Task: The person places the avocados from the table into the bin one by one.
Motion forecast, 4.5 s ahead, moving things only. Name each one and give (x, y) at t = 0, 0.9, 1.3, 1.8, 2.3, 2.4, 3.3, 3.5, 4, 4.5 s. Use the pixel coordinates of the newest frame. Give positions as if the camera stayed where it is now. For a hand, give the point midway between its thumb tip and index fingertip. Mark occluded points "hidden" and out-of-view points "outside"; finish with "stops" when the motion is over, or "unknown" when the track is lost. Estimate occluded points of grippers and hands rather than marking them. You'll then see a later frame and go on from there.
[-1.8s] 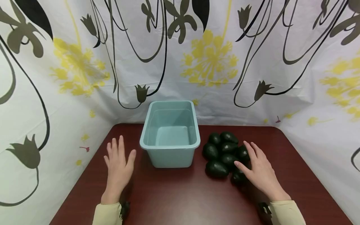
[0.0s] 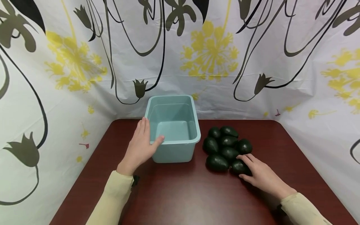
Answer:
dark green avocado: (241, 167) (239, 160) (238, 151) (231, 142) (223, 134) (222, 133) (206, 125) (202, 125) (192, 125) (190, 128)
right hand: (241, 167) (240, 159) (239, 151) (233, 142) (225, 133) (223, 133) (209, 123) (205, 123) (195, 123) (189, 126)

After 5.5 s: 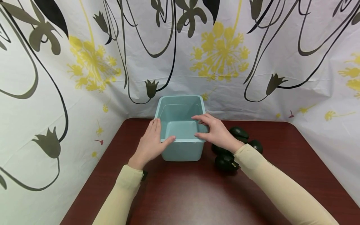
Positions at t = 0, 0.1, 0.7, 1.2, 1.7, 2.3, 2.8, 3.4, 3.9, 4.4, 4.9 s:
right hand: (196, 127) (196, 127) (198, 127) (207, 128) (215, 135) (222, 150) (227, 153) (226, 161) (226, 163) (226, 162) (226, 157)

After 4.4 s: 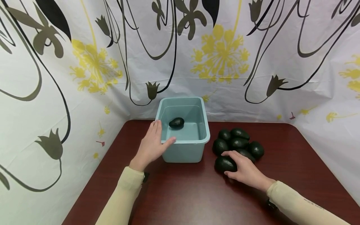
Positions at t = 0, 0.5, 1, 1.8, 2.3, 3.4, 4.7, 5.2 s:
dark green avocado: (226, 165) (226, 160) (227, 151) (223, 137) (222, 131) (209, 127) (199, 132) (196, 131)
right hand: (226, 164) (227, 158) (226, 150) (224, 135) (223, 128) (211, 126) (199, 131) (200, 132)

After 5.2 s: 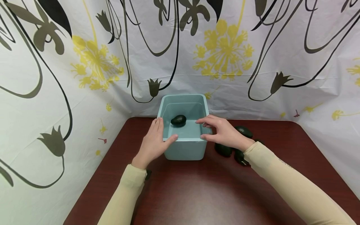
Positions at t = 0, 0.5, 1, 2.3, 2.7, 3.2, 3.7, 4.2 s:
right hand: (202, 131) (203, 130) (207, 128) (224, 136) (230, 140) (236, 144) (241, 147) (245, 151)

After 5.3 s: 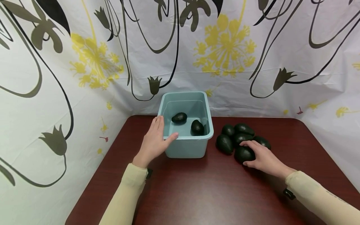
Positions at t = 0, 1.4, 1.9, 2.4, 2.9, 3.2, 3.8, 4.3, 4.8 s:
dark green avocado: (245, 155) (239, 141) (235, 134) (230, 130) (228, 122) (226, 119) (218, 117) (214, 115) (209, 113)
right hand: (245, 154) (239, 140) (236, 134) (231, 128) (229, 121) (228, 117) (221, 115) (217, 115) (211, 114)

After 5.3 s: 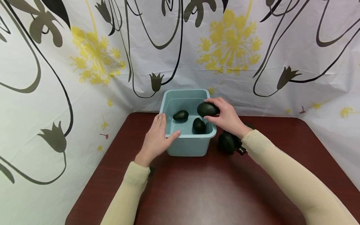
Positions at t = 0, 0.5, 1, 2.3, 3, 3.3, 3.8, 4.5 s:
dark green avocado: (208, 109) (207, 105) (200, 130) stops
right hand: (208, 109) (206, 105) (206, 105) (224, 115) (228, 130) (227, 135) (225, 141) (221, 144)

